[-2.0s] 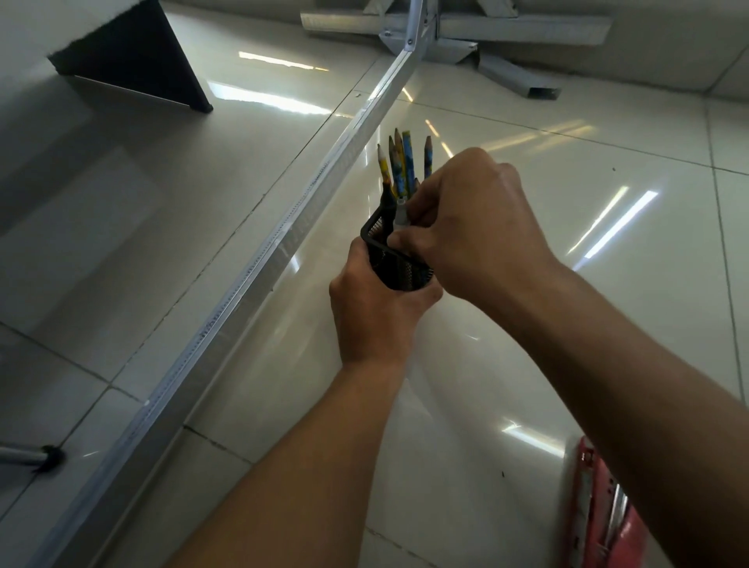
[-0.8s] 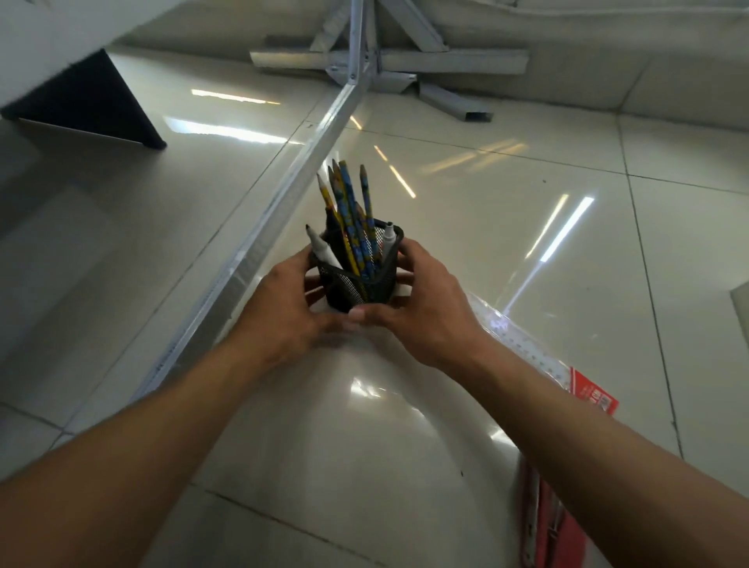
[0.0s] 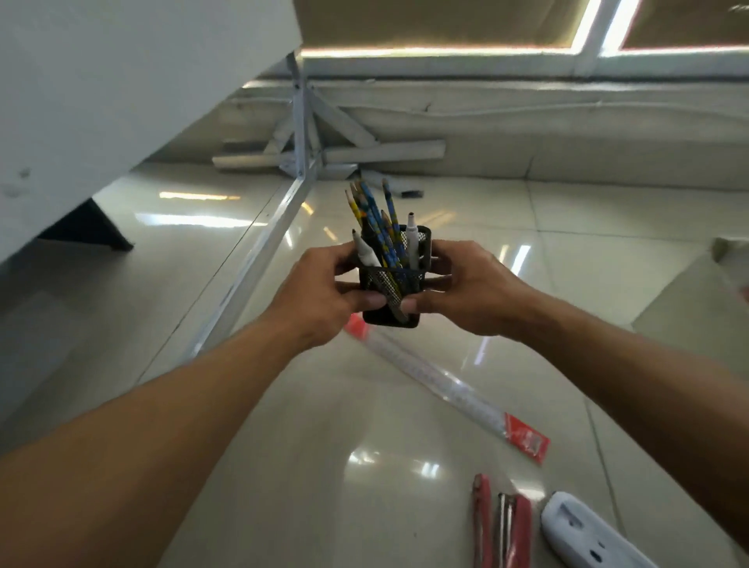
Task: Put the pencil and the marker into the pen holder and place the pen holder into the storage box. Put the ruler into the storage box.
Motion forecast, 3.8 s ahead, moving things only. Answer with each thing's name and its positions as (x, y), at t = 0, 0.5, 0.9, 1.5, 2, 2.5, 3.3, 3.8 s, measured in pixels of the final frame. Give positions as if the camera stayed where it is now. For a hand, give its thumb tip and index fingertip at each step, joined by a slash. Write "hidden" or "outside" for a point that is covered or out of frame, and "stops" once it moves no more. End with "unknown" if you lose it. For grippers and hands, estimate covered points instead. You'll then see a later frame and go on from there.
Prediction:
black mesh pen holder: (392, 285) (733, 185) outside outside outside outside outside outside
white marker: (369, 258) (717, 146) outside outside outside outside outside outside
left hand: (376, 304)/(387, 275) (737, 183)/outside outside outside outside outside outside (479, 406)/(501, 372)
right hand: (408, 310)/(400, 271) (748, 214)/outside outside outside outside outside (730, 342)/(699, 331) (528, 428)/(520, 398)

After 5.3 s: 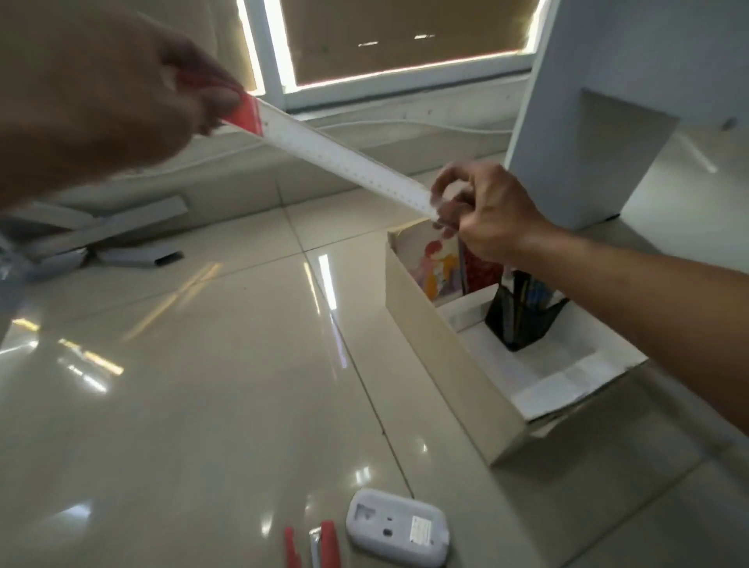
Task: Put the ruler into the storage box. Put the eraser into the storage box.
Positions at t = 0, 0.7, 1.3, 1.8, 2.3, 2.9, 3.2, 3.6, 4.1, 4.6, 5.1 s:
clear ruler in red-ended sleeve: (342, 160) (428, 218) (428, 236) (425, 249) (417, 247) (415, 252) stops
light blue computer mouse: (397, 527) (397, 527) (397, 527) (397, 527) (397, 527) (397, 527) (380, 522) (376, 507) (327, 393) (336, 280) (460, 256)
left hand: (234, 95)/(237, 86) (378, 179)/(370, 175) (376, 207)/(370, 204) (373, 219)/(364, 214) (375, 223)/(356, 210) (362, 417)/(361, 385) outside/(396, 479) (379, 531)/(388, 470) (319, 416)/(325, 362) (320, 249)/(321, 242) (438, 233)/(434, 216)
right hand: (441, 209)/(433, 201) (500, 242)/(493, 237) (488, 262)/(486, 240) (491, 264)/(489, 254) (472, 267)/(472, 262) (359, 404)/(359, 373) outside/(398, 511) (382, 533)/(387, 488) (333, 413)/(342, 394) (359, 285)/(355, 266) (483, 256)/(481, 249)

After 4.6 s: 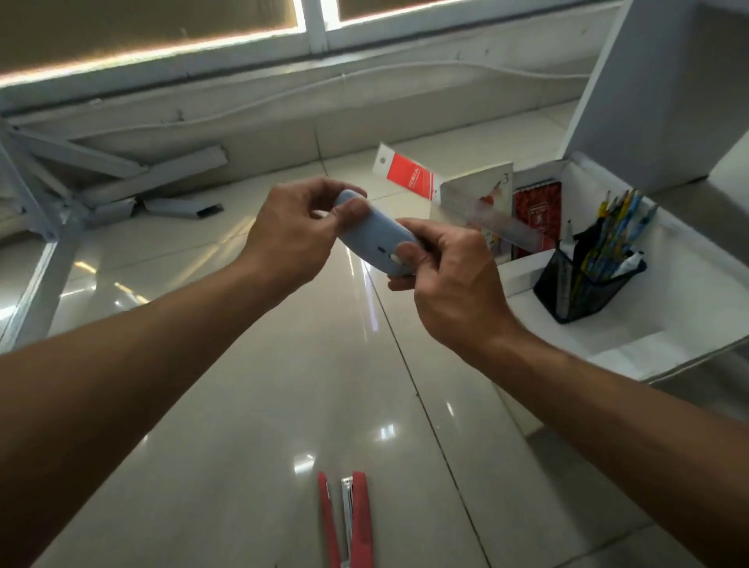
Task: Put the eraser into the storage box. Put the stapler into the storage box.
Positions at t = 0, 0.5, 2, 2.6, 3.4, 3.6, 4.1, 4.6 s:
light blue computer mouse: (377, 234) (520, 212) (534, 308) (530, 326) (540, 330) stops
red stapler: (346, 523) (346, 523) (346, 523) (346, 523) (346, 523) (346, 523) outside outside
left hand: (362, 198)/(363, 192) (494, 185)/(491, 166) (528, 286)/(519, 279) (517, 286)/(514, 267) (530, 173)/(520, 183) (408, 241)/(396, 267) (371, 444)/(356, 442) (364, 453)/(346, 463)
right hand: (403, 240)/(398, 220) (547, 213)/(543, 205) (523, 352)/(542, 324) (530, 323)/(536, 314) (501, 245)/(499, 248) (384, 327)/(379, 302) outside/(334, 511) outside/(330, 501)

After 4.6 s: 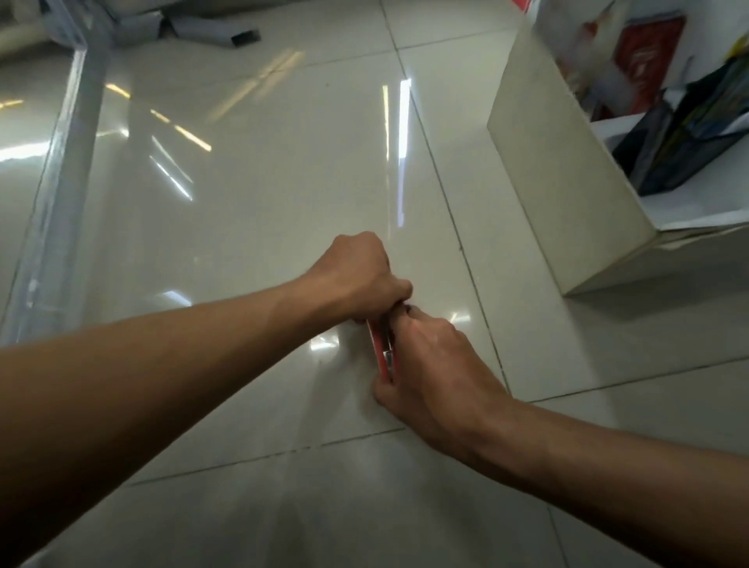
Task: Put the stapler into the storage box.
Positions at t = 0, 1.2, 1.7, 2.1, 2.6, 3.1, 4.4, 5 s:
light blue computer mouse: (611, 195) (611, 195) (611, 195) hidden hidden hidden (579, 208) (574, 196)
red stapler: (383, 343) outside (678, 70) (600, 163) (581, 176) (582, 187) (566, 208) (566, 208)
left hand: (406, 285)/(388, 293) outside (648, 26)/(639, 47) (590, 139)/(585, 109) (571, 130)/(582, 122) (578, 130)/(588, 124) (597, 161)/(598, 146) (591, 154)/(602, 147)
right hand: (378, 370)/(374, 316) (535, 15)/outside (631, 79)/(638, 128) (597, 197)/(618, 186) (581, 202)/(604, 183) (578, 199)/(603, 181) (608, 189)/(633, 173) (570, 220)/(589, 173)

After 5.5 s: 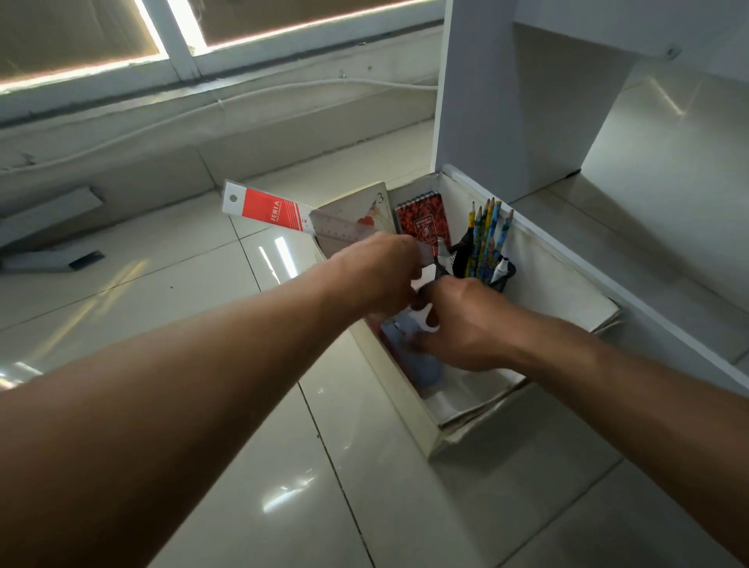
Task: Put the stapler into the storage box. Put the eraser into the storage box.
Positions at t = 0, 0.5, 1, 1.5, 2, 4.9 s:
small blue-green eraser: hidden hidden outside hidden hidden (625, 421)
left hand: (411, 290)/(419, 274) (371, 259)/(355, 200) (348, 304)/(320, 217) outside outside (619, 427)/(585, 383)
right hand: (400, 336)/(414, 309) (376, 260)/(378, 208) (378, 283)/(385, 204) (13, 402)/(88, 251) outside (590, 426)/(578, 409)

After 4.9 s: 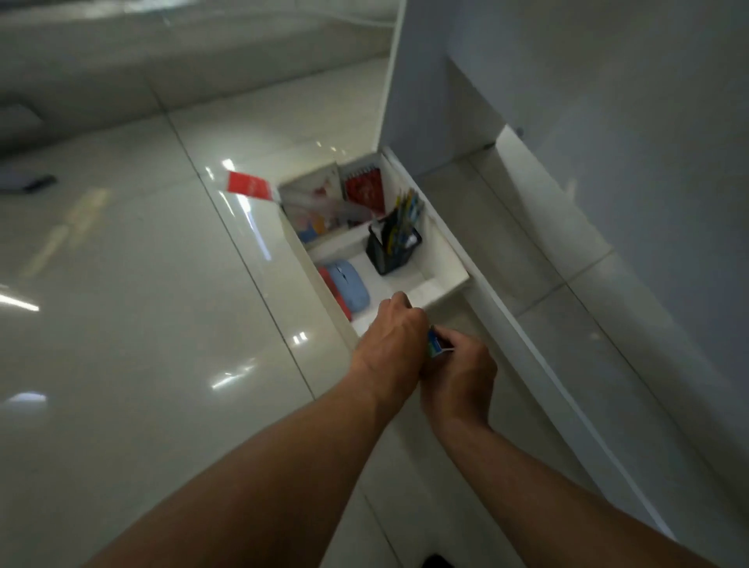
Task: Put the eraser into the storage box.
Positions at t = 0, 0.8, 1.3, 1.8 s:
small blue-green eraser: (437, 342) (375, 264) (374, 268) (371, 272)
left hand: (437, 344)/(432, 323) (362, 249)/(363, 248) (354, 252)/(361, 251) (345, 244)/(358, 242)
right hand: (429, 342)/(428, 334) (382, 265)/(378, 266) (385, 279)/(379, 275) (384, 278)/(394, 284)

